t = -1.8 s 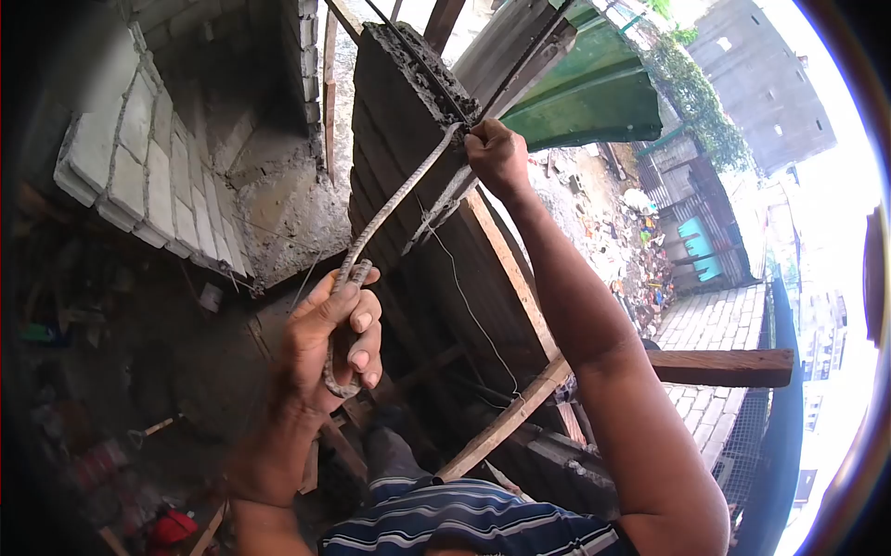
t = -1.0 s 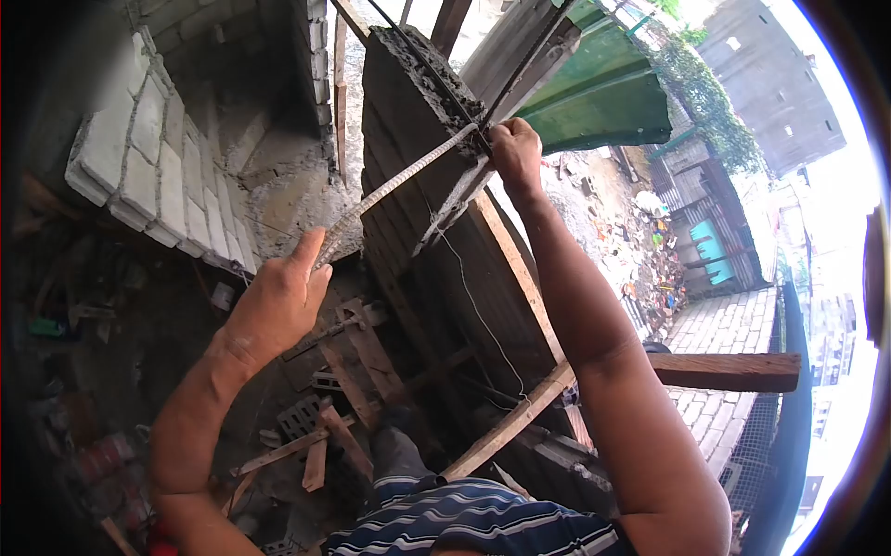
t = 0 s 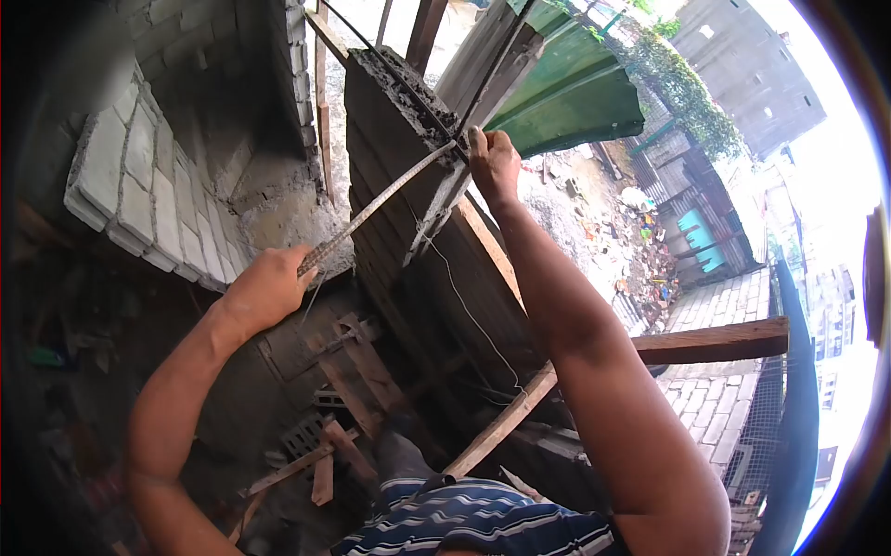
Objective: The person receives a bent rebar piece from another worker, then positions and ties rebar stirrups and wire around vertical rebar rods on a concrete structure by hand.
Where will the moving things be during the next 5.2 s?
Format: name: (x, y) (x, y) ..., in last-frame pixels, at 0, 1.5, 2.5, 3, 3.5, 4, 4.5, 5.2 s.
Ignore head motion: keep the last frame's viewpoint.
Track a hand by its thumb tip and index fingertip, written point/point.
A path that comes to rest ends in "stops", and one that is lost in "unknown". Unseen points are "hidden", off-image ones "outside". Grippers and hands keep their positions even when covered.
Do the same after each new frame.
bent rebar hook tool with loop handle: (361, 218) (316, 182) (438, 142) (461, 232) (472, 211) (370, 120) (387, 101) (425, 94)
left hand: (311, 267)/(309, 252) (192, 169)/(222, 163) (499, 41)/(466, 69) (526, 334)/(528, 329) (404, 49)/(410, 110) outside/(280, 2) outside outside
right hand: (473, 125)/(480, 142) (523, 284)/(538, 280) stops

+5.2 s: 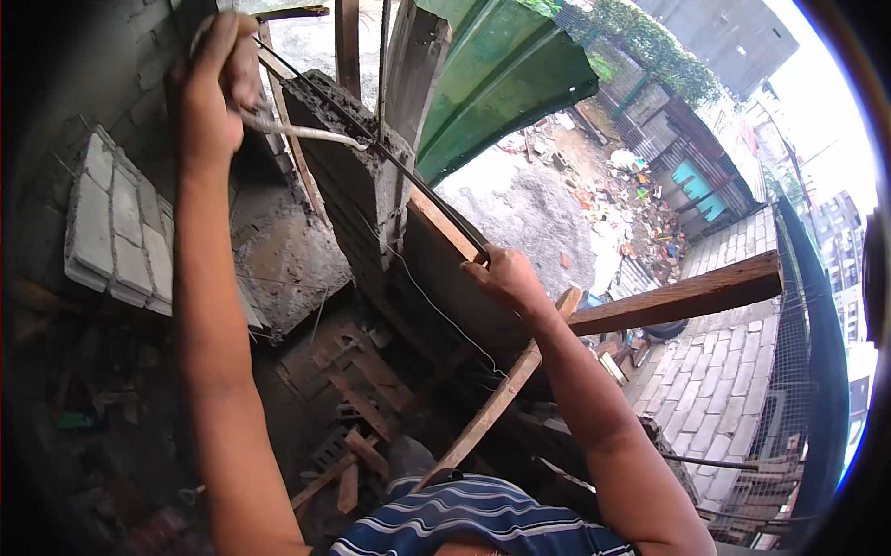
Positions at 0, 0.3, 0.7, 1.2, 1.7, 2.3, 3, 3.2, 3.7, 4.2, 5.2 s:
bent rebar hook tool with loop handle: (274, 128) (329, 204) (349, 257) (347, 252) (353, 254) (336, 250) (284, 222) (287, 214) (249, 235) (460, 353) (678, 513)
left hand: (221, 20)/(251, 26) (373, 258)/(353, 246) (395, 362)/(393, 363) (381, 346)/(389, 314) (390, 365)/(383, 310) (336, 304)/(347, 287) (272, 276)/(272, 278) (262, 273)/(259, 273) (275, 297)/(286, 286) (469, 426)/(461, 411) (671, 452)/(676, 440)
right hand: (466, 262)/(483, 264) (465, 263)/(481, 265) (468, 263)/(484, 264) (468, 263)/(484, 262) (467, 263)/(481, 262) (468, 263)/(484, 263) (467, 262)/(480, 264) (468, 261)/(481, 262) (467, 260)/(485, 259) (498, 468)/(477, 438) (657, 541)/(652, 542)

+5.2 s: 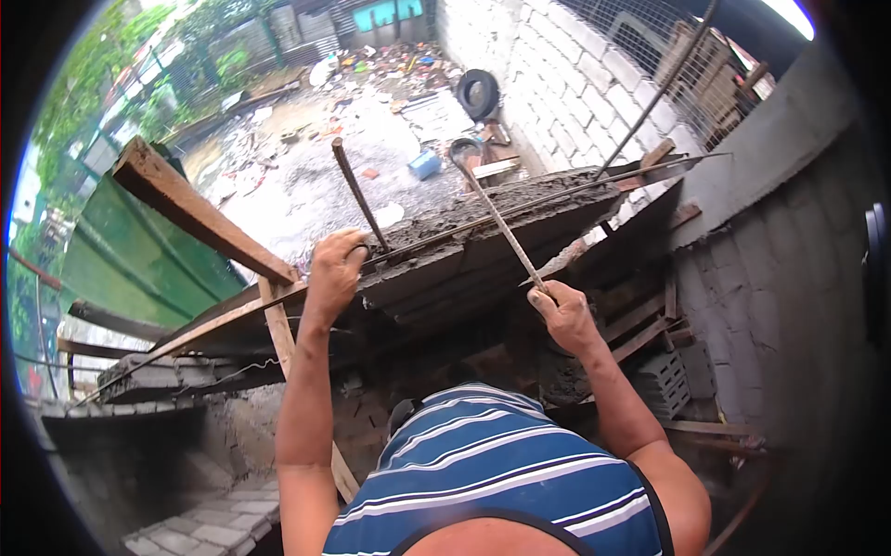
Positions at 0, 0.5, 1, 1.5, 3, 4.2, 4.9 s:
bent rebar hook tool with loop handle: (511, 240) (486, 249) (502, 224) (610, 220) (619, 223) (649, 159) (606, 139)
left hand: (361, 246)/(357, 230) (385, 263)/(375, 247) (381, 260)/(363, 232) (388, 259)/(385, 242) (511, 202)/(503, 183) (497, 198)/(476, 183) (494, 196)/(475, 181)
right hand: (534, 291)/(539, 295) (536, 259)/(519, 245) (548, 231)/(530, 217) (630, 255)/(625, 243) (621, 243)/(626, 229) (646, 180)/(647, 186) (611, 154)/(615, 159)

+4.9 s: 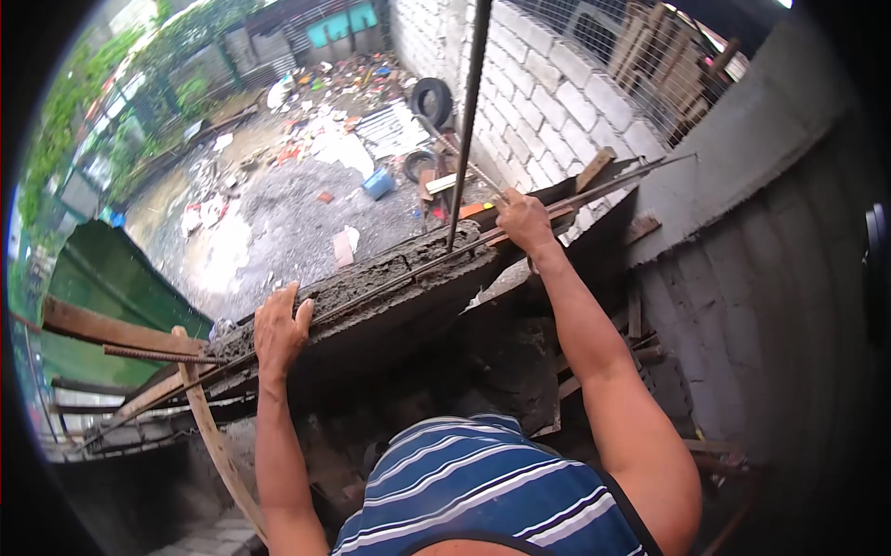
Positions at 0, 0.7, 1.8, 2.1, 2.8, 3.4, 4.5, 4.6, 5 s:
bent rebar hook tool with loop handle: (486, 179) (497, 181) (469, 171) (466, 169) (475, 172) (474, 175) (468, 167) stops
left hand: (307, 301)/(293, 282) (287, 311)/(270, 298) (230, 362)/(215, 364) (232, 363)/(215, 363) (231, 362)/(206, 356) stops
right hand: (491, 200)/(501, 202) (507, 201)/(512, 199) (491, 196)/(496, 198) (492, 195)/(497, 197) (492, 194)/(497, 194) (490, 196)/(494, 193) (493, 193)/(494, 185) stops

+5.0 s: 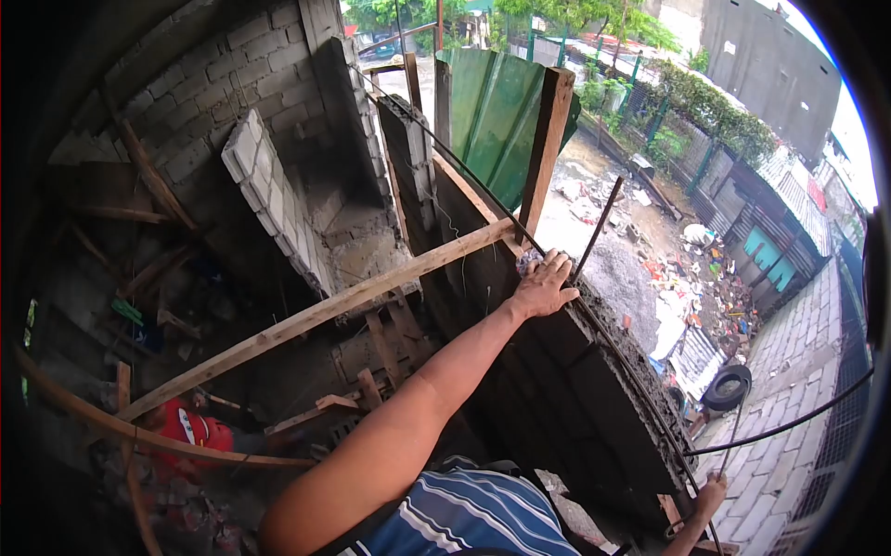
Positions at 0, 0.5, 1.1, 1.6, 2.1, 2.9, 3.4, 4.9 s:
bent rebar hook tool with loop handle: (729, 446) (730, 444) (728, 445) (730, 449) (729, 458) (764, 504) (658, 527) (605, 345)
bundle of tie wires: hidden hidden hidden (326, 350) (333, 360) (422, 426) (542, 435) (555, 398)
right hand: (715, 471)/(718, 472) (715, 470)/(716, 470) (715, 470)/(714, 471) (714, 471)/(712, 473) (716, 472)/(713, 477) (738, 497)/(735, 493) (675, 518)/(672, 507) (572, 384)/(570, 388)

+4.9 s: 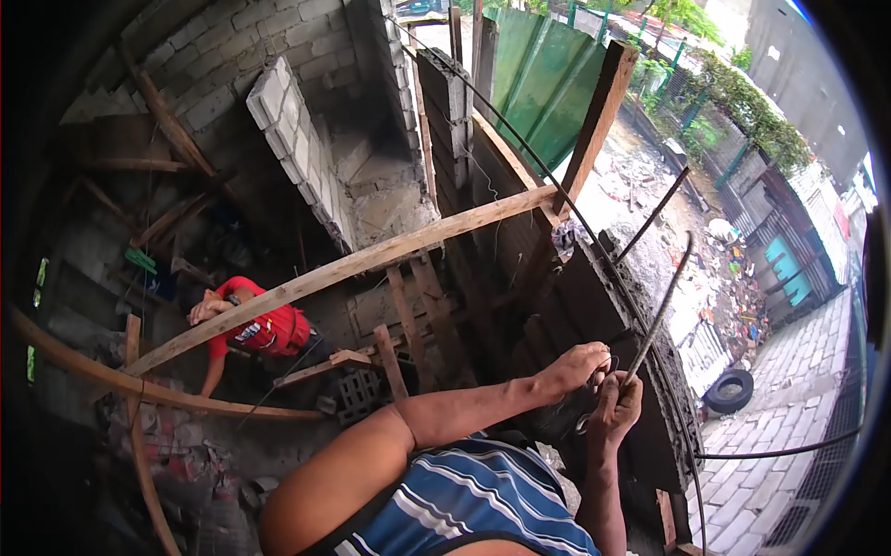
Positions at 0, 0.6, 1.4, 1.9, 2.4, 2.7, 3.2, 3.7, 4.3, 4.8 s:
bent rebar hook tool with loop handle: (649, 338) (650, 322) (634, 337) (622, 327) (595, 333) (591, 335) (606, 344) (592, 340) (591, 345) (580, 344)
bundle of tie wires: (590, 384) (560, 374) (306, 184) (317, 248) (301, 271) (304, 269) (303, 267) (316, 297) (315, 299) (317, 310)
single thin tie wire: hidden (600, 333) (584, 380) (581, 377) (567, 375) (565, 375) (575, 386) (568, 381) (566, 386) (555, 384)
left hand: (607, 349)/(605, 364) (578, 343)/(581, 355) (301, 165)/(302, 159) (289, 219)/(290, 214) (283, 255)/(281, 256) (294, 259)/(293, 260) (284, 252)/(285, 255) (296, 267)/(294, 269) (306, 268)/(290, 268) (304, 273)/(298, 272)
right hand: (611, 373)/(608, 377) (614, 342)/(609, 348) (607, 374)/(605, 380) (600, 371)/(599, 376) (584, 371)/(584, 376) (581, 370)/(579, 376) (591, 382)/(589, 389) (580, 379)/(581, 385) (579, 382)/(579, 388) (569, 381)/(570, 387)

